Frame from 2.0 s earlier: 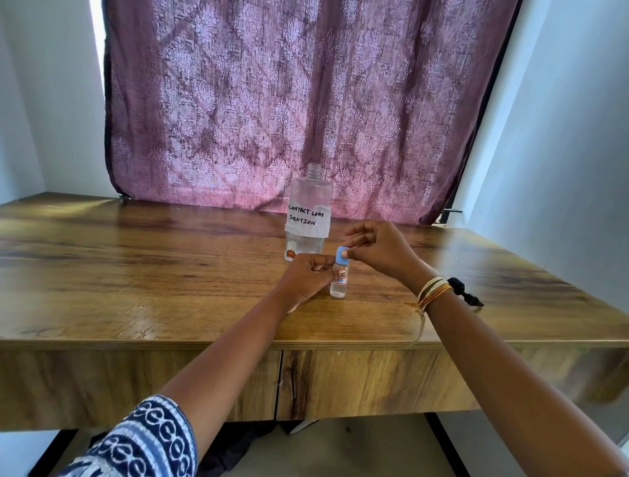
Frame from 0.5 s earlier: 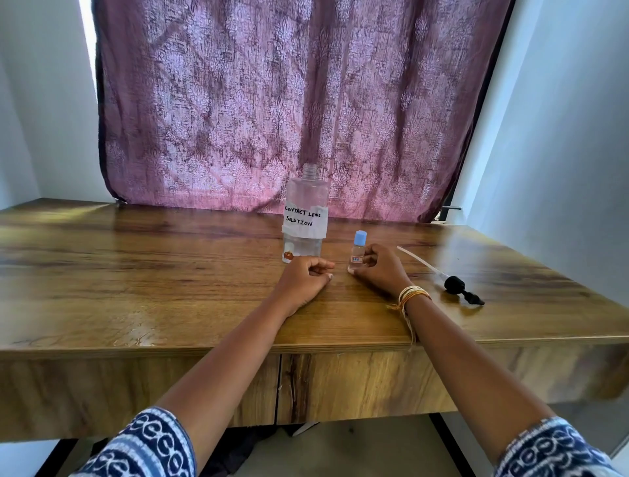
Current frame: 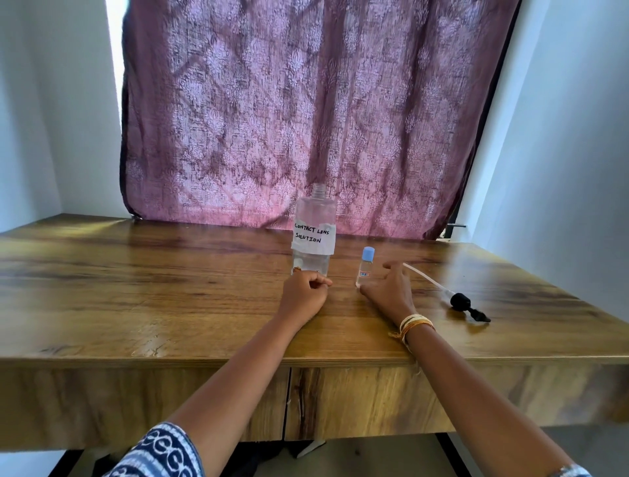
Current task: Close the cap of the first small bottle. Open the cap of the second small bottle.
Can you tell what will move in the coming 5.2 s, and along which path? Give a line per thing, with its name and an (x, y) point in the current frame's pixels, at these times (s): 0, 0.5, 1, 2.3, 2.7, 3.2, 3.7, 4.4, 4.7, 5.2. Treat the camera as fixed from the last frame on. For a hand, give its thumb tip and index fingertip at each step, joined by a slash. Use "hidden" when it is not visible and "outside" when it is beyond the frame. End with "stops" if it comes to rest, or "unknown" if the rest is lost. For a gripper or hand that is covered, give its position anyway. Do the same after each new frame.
small clear bottle: hidden hidden hidden (289, 277) (324, 296) (317, 299) stops
small blue bottle cap: hidden hidden hidden (290, 260) (325, 270) (320, 274) (320, 276) (322, 270) (345, 264) (362, 281)
left hand: (320, 287)/(330, 283) (282, 278)/(286, 265) (299, 249)/(294, 239) (295, 291)/(293, 281) (331, 303)/(324, 304) (324, 302)/(325, 302) (327, 302)/(324, 301) (328, 302)/(325, 301) (328, 304)/(327, 303) (326, 302)/(318, 289)
right hand: (361, 285)/(381, 266) (300, 276)/(314, 259) (312, 272)/(337, 254) (323, 288)/(328, 282) (314, 275)/(319, 265) (313, 281)/(315, 267) (319, 286)/(322, 259) (314, 275)/(330, 253) (341, 271)/(345, 264) (383, 299)/(384, 296)

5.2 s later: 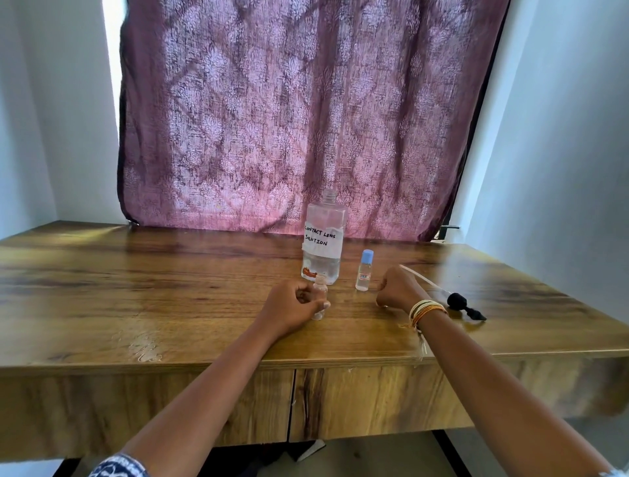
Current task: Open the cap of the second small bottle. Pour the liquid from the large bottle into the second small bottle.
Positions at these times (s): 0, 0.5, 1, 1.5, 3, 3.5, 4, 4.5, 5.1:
small clear bottle: (319, 298) (304, 289) (306, 290) (300, 287) (295, 291) stops
small blue bottle cap: (362, 283) (378, 300) stops
left hand: (327, 303)/(319, 291) (315, 296)/(307, 286) (312, 281)/(309, 280) (306, 279)/(305, 277) (298, 272)/(293, 268) (298, 272)/(290, 266) (297, 272)/(291, 266) (297, 273)/(295, 267) (297, 272)/(296, 265)
right hand: (383, 299)/(384, 297) (333, 228)/(355, 209) (310, 220)/(323, 218) (301, 249)/(316, 217) (308, 263)/(308, 236) stops

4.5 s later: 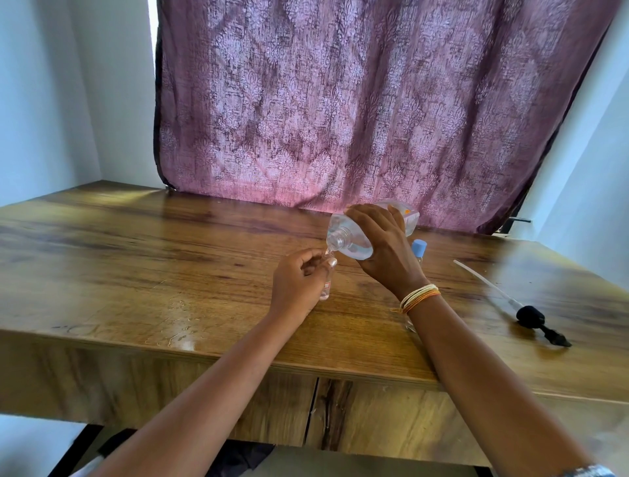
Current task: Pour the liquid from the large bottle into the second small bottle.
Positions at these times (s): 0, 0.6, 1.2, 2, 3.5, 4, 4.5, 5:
small clear bottle: (325, 280) (325, 280) (325, 280) (325, 280) (326, 279) (326, 280) (333, 282) (341, 287)
large clear bottle labeled contact lens solution: (372, 228) (374, 228) (374, 228) (374, 227) (369, 224) (353, 217) stops
left hand: (331, 261)/(330, 253) (331, 260)/(332, 251) (331, 259)/(331, 252) (331, 259)/(333, 252) (332, 259)/(334, 253) (331, 260)/(334, 254) (341, 265)/(347, 265) (359, 292)/(357, 271)
right hand: (348, 246)/(348, 214) (348, 246)/(348, 213) (349, 246)/(348, 212) (350, 245)/(348, 212) (345, 220)/(368, 187) (350, 206)/(358, 186) (347, 257)/(365, 242) (429, 301)/(424, 283)

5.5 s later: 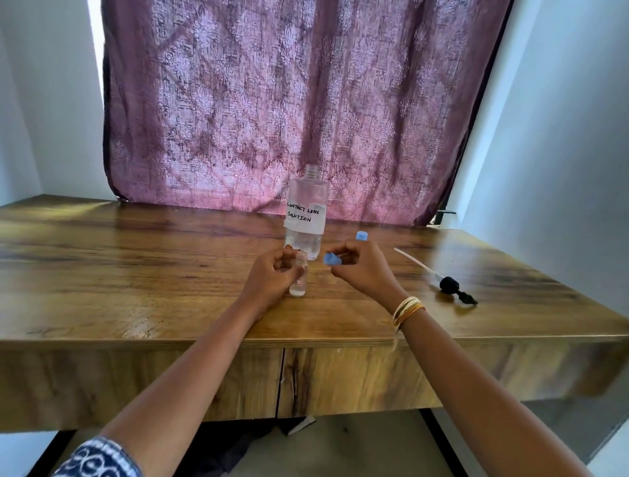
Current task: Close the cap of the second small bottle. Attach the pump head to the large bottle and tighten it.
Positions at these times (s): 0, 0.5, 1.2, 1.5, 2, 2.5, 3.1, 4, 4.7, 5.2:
small clear bottle: (299, 275) (298, 277) (298, 278) (298, 277) (298, 278) (300, 276) (325, 259) stops
small blue bottle cap: (332, 259) (300, 250) (300, 258) (302, 254) (301, 252) (303, 254) (328, 241) stops
black pump head with tube: (448, 285) (448, 285) (448, 285) (448, 285) (448, 285) (448, 285) (448, 285) (439, 283) (410, 235) (396, 202)
left hand: (305, 267)/(300, 256) (304, 270)/(302, 263) (305, 269)/(303, 266) (306, 268)/(305, 264) (309, 270)/(304, 264) (305, 270)/(303, 261) (304, 272)/(299, 254) (322, 296)/(326, 286) (331, 258)/(337, 252) (352, 197)/(356, 195)
right hand: (330, 269)/(324, 252) (305, 254)/(296, 249) (283, 256)/(306, 250) (310, 258)/(297, 251) (303, 261)/(299, 250) (304, 281)/(311, 259) (315, 272)/(327, 264) (426, 289)/(425, 280) (420, 241)/(409, 228) (421, 196)/(392, 192)

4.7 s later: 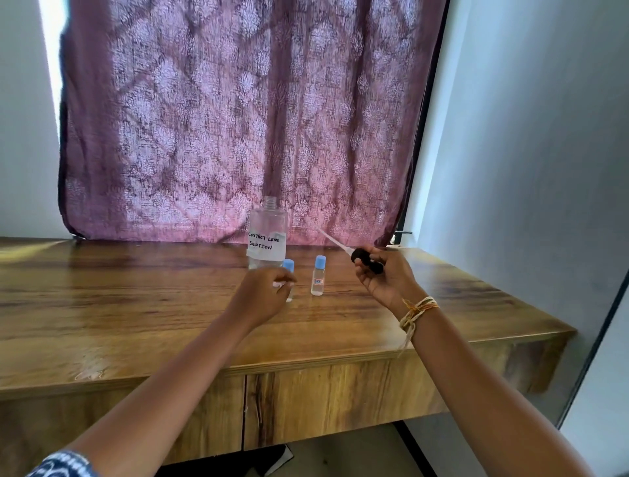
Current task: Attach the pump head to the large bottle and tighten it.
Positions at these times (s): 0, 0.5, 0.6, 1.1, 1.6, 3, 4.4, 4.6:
large clear bottle labeled contact lens solution: (266, 243) (266, 243) (266, 243) (266, 243) (266, 242) (263, 241) (232, 276) (232, 276)
black pump head with tube: (361, 257) (344, 227) (336, 218) (316, 144) (308, 98) (271, 152) (232, 204) (229, 200)
left hand: (289, 283)/(295, 277) (305, 226)/(309, 224) (302, 224)/(304, 223) (277, 182)/(280, 185) (271, 210)/(269, 207) (275, 207)/(270, 209) (250, 231)/(250, 228) (249, 231)/(250, 229)
right hand: (370, 262)/(360, 251) (364, 222)/(340, 220) (361, 210)/(336, 214) (313, 152)/(313, 145) (306, 109)/(307, 100) (271, 164)/(276, 154) (240, 221)/(233, 207) (235, 217)/(229, 204)

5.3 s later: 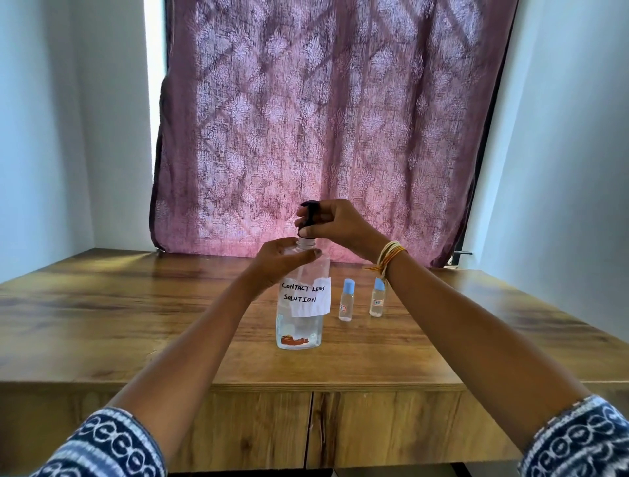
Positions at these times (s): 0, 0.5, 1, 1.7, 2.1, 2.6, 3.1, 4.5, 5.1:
large clear bottle labeled contact lens solution: (304, 295) (303, 295) (303, 295) (303, 296) (303, 296) (304, 296) (303, 297) (305, 287) (312, 273)
left hand: (318, 252)/(317, 250) (318, 253)/(317, 250) (320, 255)/(316, 250) (321, 255)/(316, 251) (320, 254)/(315, 250) (320, 256)/(314, 251) (320, 256)/(314, 252) (306, 328)/(292, 298) (311, 311)/(297, 288)
right hand: (303, 235)/(302, 219) (287, 225)/(302, 221) (296, 234)/(312, 216) (306, 239)/(301, 224) (305, 238)/(299, 225) (305, 235)/(300, 226) (307, 240)/(300, 225) (359, 314)/(366, 302) (372, 312)/(388, 302)

